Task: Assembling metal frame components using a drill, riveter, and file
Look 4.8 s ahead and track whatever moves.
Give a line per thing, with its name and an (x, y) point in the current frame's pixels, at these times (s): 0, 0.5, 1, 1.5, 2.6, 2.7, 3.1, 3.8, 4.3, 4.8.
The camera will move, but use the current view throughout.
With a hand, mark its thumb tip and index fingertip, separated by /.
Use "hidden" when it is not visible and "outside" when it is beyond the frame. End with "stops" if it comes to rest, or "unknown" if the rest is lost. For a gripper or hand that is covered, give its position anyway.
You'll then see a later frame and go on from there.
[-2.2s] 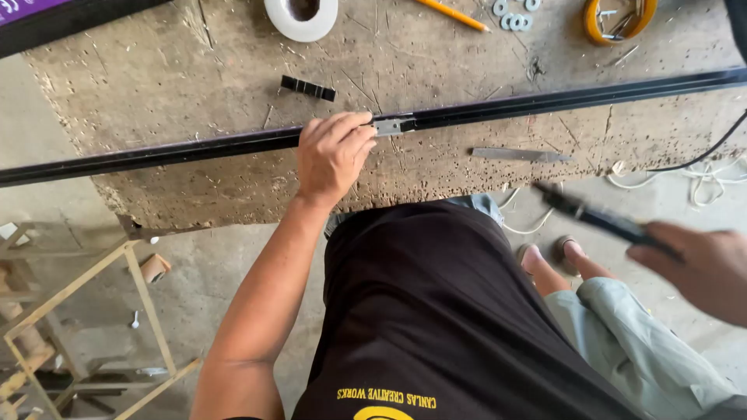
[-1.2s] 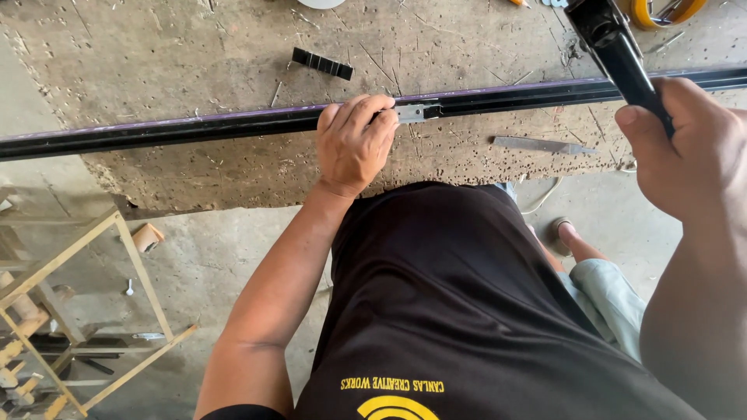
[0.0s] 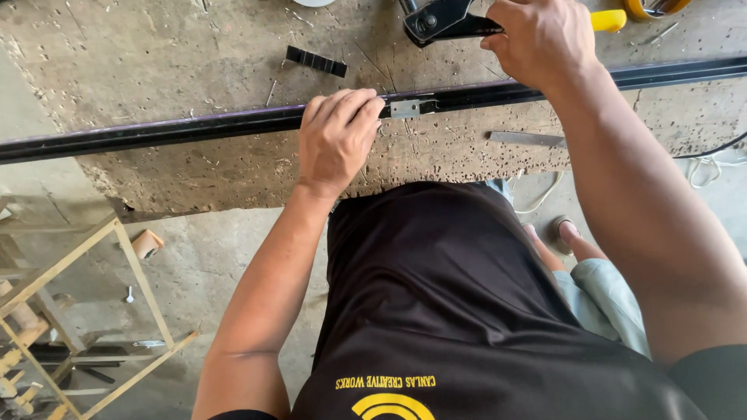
left hand: (377, 107)/(380, 98) (385, 101)/(381, 104) (379, 100)/(381, 100) (396, 115)/(385, 104) (386, 113)/(388, 114) (388, 112)/(390, 110) (388, 115)/(391, 111) (393, 110)/(388, 113) (388, 112)/(386, 110) (382, 110)/(389, 108)
right hand: (485, 42)/(499, 20) (387, 109)/(401, 105) (392, 105)/(398, 108) (436, 120)/(454, 84) (417, 108)/(416, 97) (417, 110)/(418, 91) (436, 110)/(442, 80) (425, 105)/(428, 93) (409, 110)/(413, 104) (408, 105)/(409, 106)

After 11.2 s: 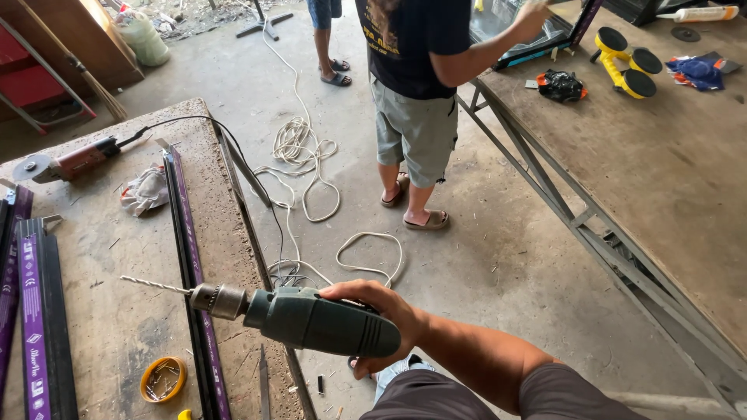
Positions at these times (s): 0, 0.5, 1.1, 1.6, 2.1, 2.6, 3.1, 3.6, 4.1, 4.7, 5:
teal corded electric drill: (306, 320) (300, 322) (304, 327) outside outside outside outside outside outside outside outside
long black aluminum rail: (201, 303) (201, 303) outside outside outside outside outside outside outside outside outside
right hand: (364, 375)/(328, 293) (358, 376)/(323, 298) (352, 360)/(308, 302) outside outside outside outside outside outside outside outside

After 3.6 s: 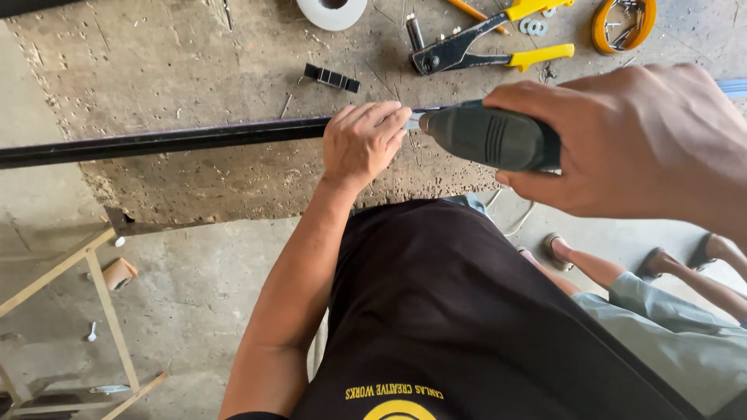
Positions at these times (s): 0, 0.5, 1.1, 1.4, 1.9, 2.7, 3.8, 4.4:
teal corded electric drill: (490, 135) (461, 139) (444, 157) (447, 151) (454, 146) (457, 156) (458, 146) (464, 157)
left hand: (403, 123)/(408, 110) (403, 118)/(404, 112) (388, 122)/(386, 116) (392, 127)/(390, 113) (391, 129)/(390, 117) (419, 135)/(389, 111) (407, 133)/(389, 114) (408, 131)/(390, 113)
right hand: (509, 173)/(499, 97) (479, 172)/(467, 109) (461, 197)/(447, 134) (472, 187)/(452, 125) (476, 178)/(458, 119) (482, 196)/(465, 126) (479, 183)/(459, 112) (495, 214)/(467, 126)

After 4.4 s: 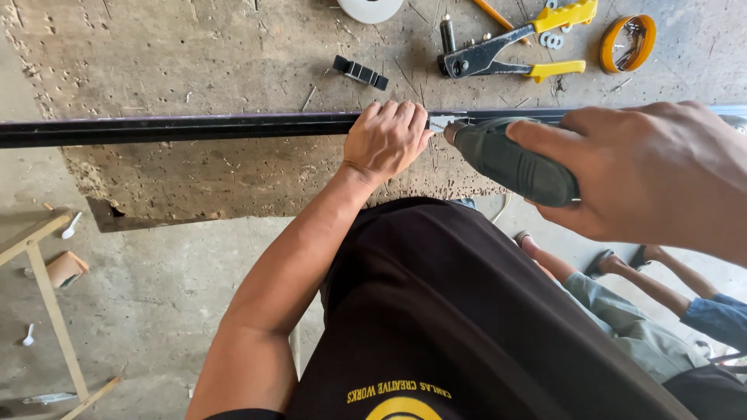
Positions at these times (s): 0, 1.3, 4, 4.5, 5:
teal corded electric drill: (514, 157) (507, 155) (731, 155) (555, 163) (545, 162)
long black aluminum rail: (399, 121) (399, 124) (429, 122) (401, 124) (400, 125)
right hand: (543, 215)/(518, 127) (540, 200)/(514, 125) (679, 208)/(706, 132) (569, 194)/(559, 132) (561, 194)/(551, 128)

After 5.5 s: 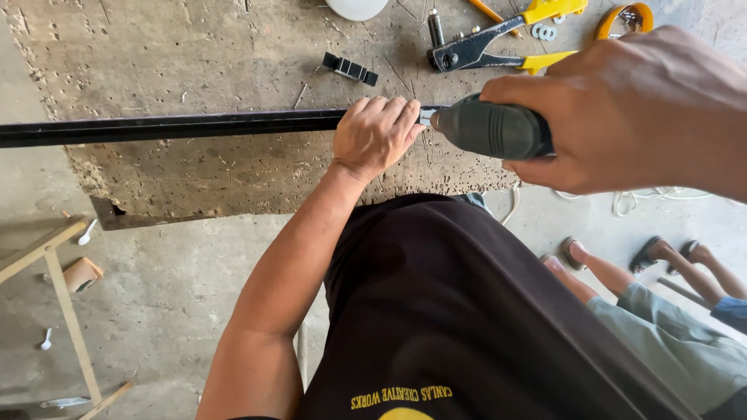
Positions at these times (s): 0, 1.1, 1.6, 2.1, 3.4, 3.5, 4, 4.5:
hand riveter with yellow grips: (500, 44) (500, 44) (500, 44) (500, 44) (500, 44) (496, 42) (683, 68) (682, 134)
teal corded electric drill: (490, 128) (487, 122) outside hidden outside stops
left hand: (423, 122)/(415, 98) (422, 118)/(411, 100) (421, 120)/(412, 99) (423, 124)/(409, 101) (451, 21)/(410, 50) (443, 19)/(411, 29) (669, 45)/(657, 12) (694, 105)/(674, 69)
right hand: (512, 159)/(497, 113) (495, 147)/(484, 94) (626, 160)/(626, 67) unknown

